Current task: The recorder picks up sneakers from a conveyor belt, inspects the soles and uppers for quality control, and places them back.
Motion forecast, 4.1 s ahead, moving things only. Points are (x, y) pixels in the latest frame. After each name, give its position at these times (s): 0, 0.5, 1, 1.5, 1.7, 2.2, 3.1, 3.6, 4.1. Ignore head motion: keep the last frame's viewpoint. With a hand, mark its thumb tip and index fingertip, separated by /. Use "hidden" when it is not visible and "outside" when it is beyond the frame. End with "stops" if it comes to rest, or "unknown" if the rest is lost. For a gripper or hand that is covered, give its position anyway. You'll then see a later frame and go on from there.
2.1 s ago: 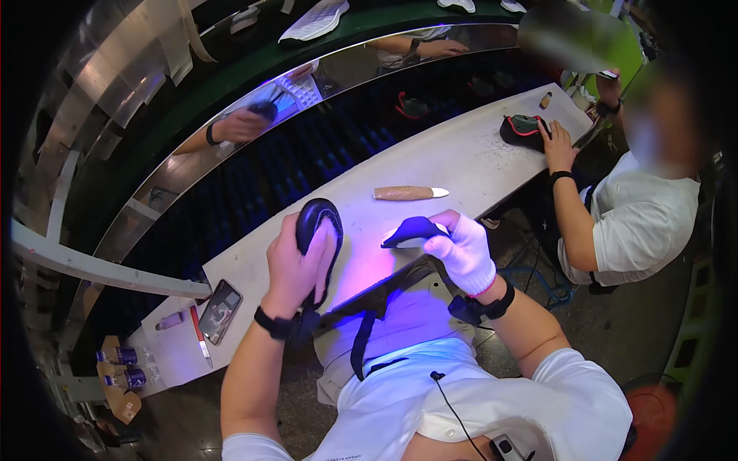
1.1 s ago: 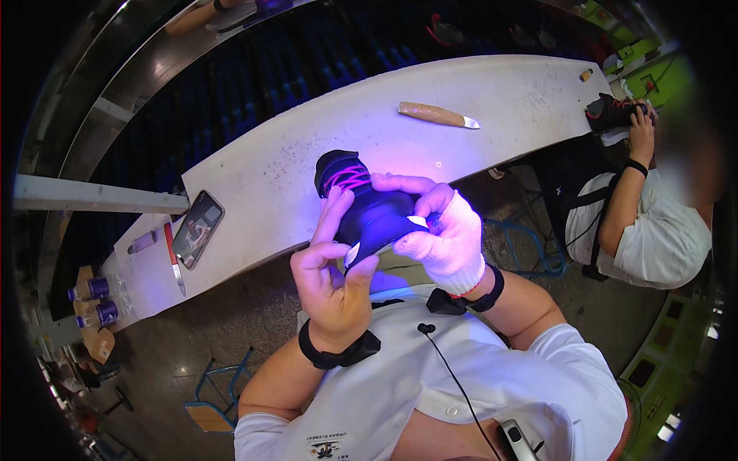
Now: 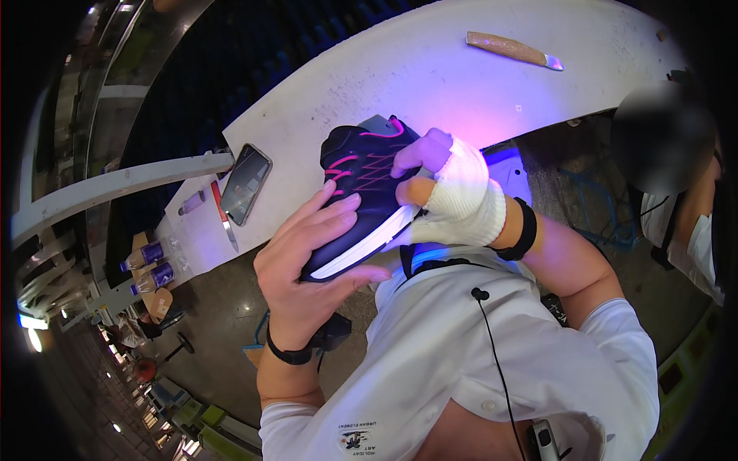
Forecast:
black sneaker upper with pink laces: (360, 184) (353, 198) (390, 160) (473, 145) (474, 140) (503, 119) (363, 94) (347, 111) (389, 86)
white and black sneaker sole: (367, 244) (369, 236) (411, 207) (497, 197) (502, 188) (517, 151) (433, 83) (422, 65) (407, 53)
left hand: (394, 274)/(353, 215) (362, 266)/(312, 197) (380, 247)/(362, 170) (488, 213)/(455, 182) (500, 207)/(461, 188) (488, 167)/(467, 143) (402, 148)/(355, 33) (379, 153)/(349, 98) (424, 128)/(367, 65)
right hand: (401, 239)/(415, 196) (384, 224)/(388, 186) (422, 226)/(445, 150) (498, 236)/(507, 148) (510, 211)/(516, 129) (583, 137)/(571, 109) (514, 49)/(459, 36) outside/(382, 2) (369, 33)/(360, 39)

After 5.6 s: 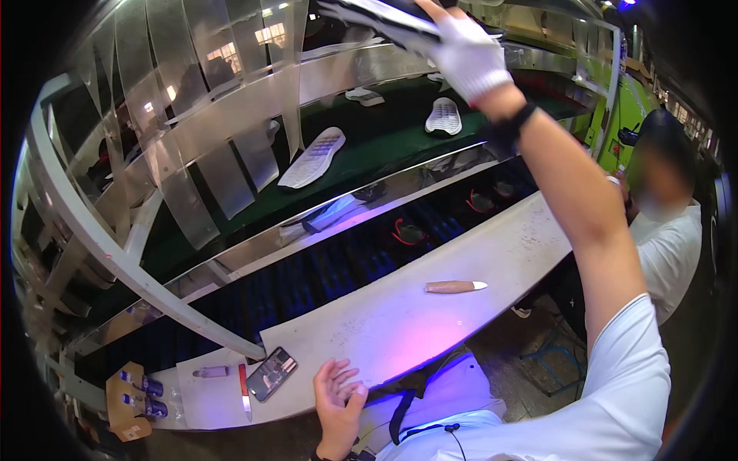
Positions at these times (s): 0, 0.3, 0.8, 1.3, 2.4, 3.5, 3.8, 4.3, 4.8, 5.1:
black sneaker upper with pink laces: (386, 7) (313, 21) hidden hidden hidden hidden hidden hidden hidden hidden
black sneaker upper with pink laces: (407, 232) (407, 232) (407, 232) (396, 238) (369, 336) (403, 339) (402, 352) (399, 346) (378, 356) (356, 368)
white and black sneaker sole: (312, 158) (312, 158) (319, 155) hidden (417, 226) (417, 367) (417, 392) (397, 398) (368, 413) (362, 415)
left hand: (363, 389)/(327, 359) (360, 404)/(328, 384) (352, 332)/(329, 308) (413, 234)/(380, 252) (379, 347)/(364, 323) (404, 380)/(392, 372) (414, 404)/(383, 400) (376, 397)/(372, 383) (381, 426)/(358, 398) (355, 430)/(337, 406)
right hand: (416, 44)/(415, 5) (292, 51)/(296, 23) (299, 195)/(314, 178) (354, 163)/(359, 161) (469, 268)/(460, 249) (428, 369)/(435, 352) (420, 394)/(434, 372) (401, 406)/(414, 381) (392, 392)/(391, 380) (382, 399)/(383, 380)

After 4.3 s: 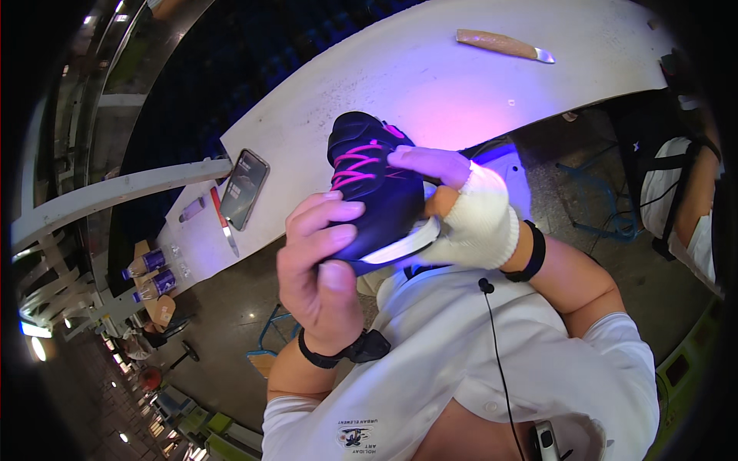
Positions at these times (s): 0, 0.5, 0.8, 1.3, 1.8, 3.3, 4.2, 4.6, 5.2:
black sneaker upper with pink laces: (371, 184) (335, 188) (306, 205) (313, 217) (427, 167) (460, 99) (262, 170) (331, 42) (472, 189)
white and black sneaker sole: (394, 248) (353, 258) (349, 252) (373, 235) (479, 210) (488, 137) (363, 76) (387, 52) (486, 182)
left hand: (343, 273)/(341, 231) (371, 283)/(332, 239) (337, 281)/(309, 243) (353, 254)/(292, 202) (442, 224)/(424, 184) (433, 179)/(417, 102) (350, 165)/(315, 121) (390, 98)/(342, 70) (455, 232)/(447, 140)
right hand: (405, 245)/(428, 207) (394, 212)/(392, 194) (381, 220)/(382, 189) (385, 218)/(389, 205) (469, 275)/(464, 170) (556, 97)/(536, 98) (336, 11)/(301, 45) (330, 14)/(320, 25) (466, 232)/(431, 133)

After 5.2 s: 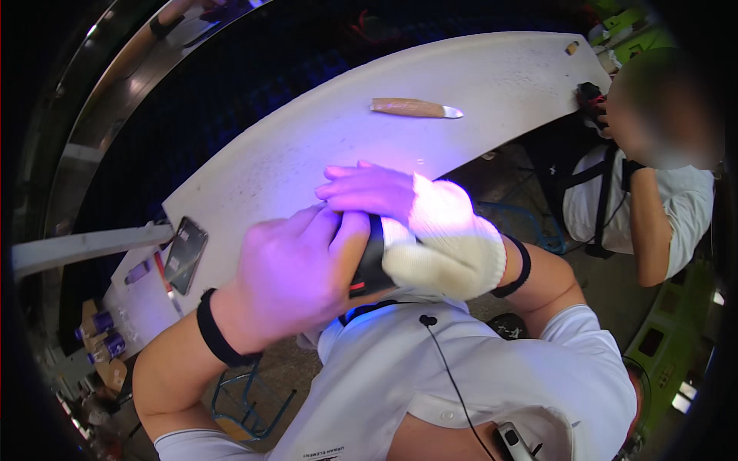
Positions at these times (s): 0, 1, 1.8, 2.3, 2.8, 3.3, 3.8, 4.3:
black sneaker upper with pink laces: (371, 25) (371, 25) (371, 25) (327, 53) (224, 247) (248, 194) (252, 254) (307, 246)
white and black sneaker sole: hidden hidden outside outside outside (424, 120) (417, 182) (347, 263)
left hand: (374, 284)/(358, 209) (268, 292)/(203, 244) (337, 51)/(302, 46) (329, 38)/(333, 42) (260, 212)/(243, 181) (322, 151)/(292, 150) (340, 212)/(291, 193) (341, 298)/(314, 277)

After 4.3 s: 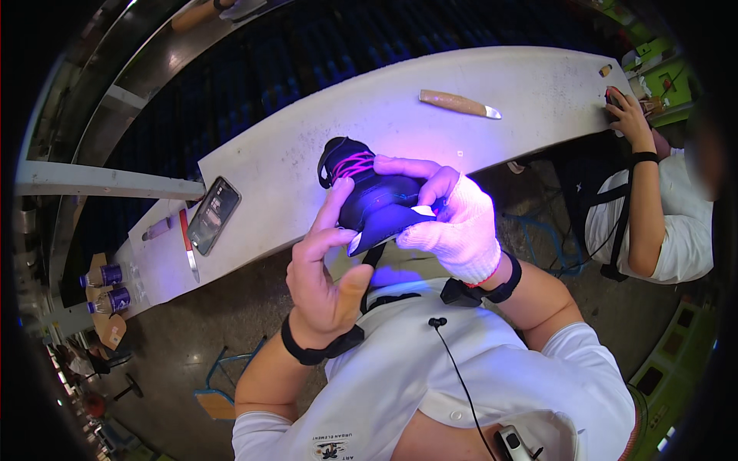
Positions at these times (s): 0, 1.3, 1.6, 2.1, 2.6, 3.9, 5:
black sneaker upper with pink laces: (367, 187) (326, 211) (312, 211) (304, 224) (375, 192) (426, 160) (294, 133)
white and black sneaker sole: (390, 226) (321, 280) (314, 273) (326, 261) (418, 225) (443, 193) (344, 128)
left hand: (380, 260)/(356, 234) (346, 299)/(313, 242) (312, 292)/(292, 254) (324, 272)/(270, 230) (388, 255)/(381, 197) (408, 215)/(402, 158) (341, 168)/(313, 134)
right hand: (397, 243)/(419, 210) (345, 266)/(352, 238) (340, 242)/(354, 213) (335, 248)/(337, 238) (414, 279)/(407, 187) (502, 177)/(498, 160) (300, 99)/(290, 104)

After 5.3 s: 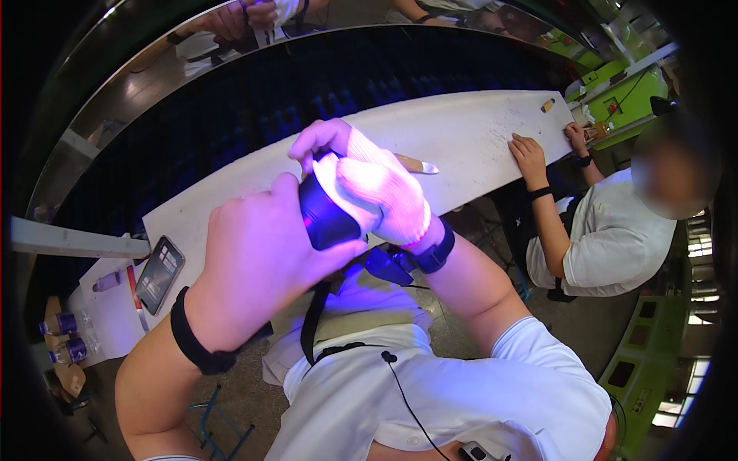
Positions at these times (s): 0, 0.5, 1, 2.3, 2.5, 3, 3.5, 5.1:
black sneaker upper with pink laces: (329, 213) (289, 270) (267, 280) hidden hidden hidden hidden hidden
white and black sneaker sole: (344, 190) (313, 316) (288, 308) hidden hidden hidden hidden hidden
left hand: (350, 246)/(296, 198) (303, 347)/(272, 246) (258, 322)/(229, 294) (258, 247)/(239, 228) (258, 249)/(242, 230) (256, 255)/(241, 232) stops
right hand: (334, 170)/(292, 153) (349, 343)/(316, 241) (319, 299)/(302, 241) (402, 275)/(404, 264) (403, 291)/(404, 284) (392, 239)/(392, 247) (381, 230)/(380, 239) (375, 227)/(375, 235)

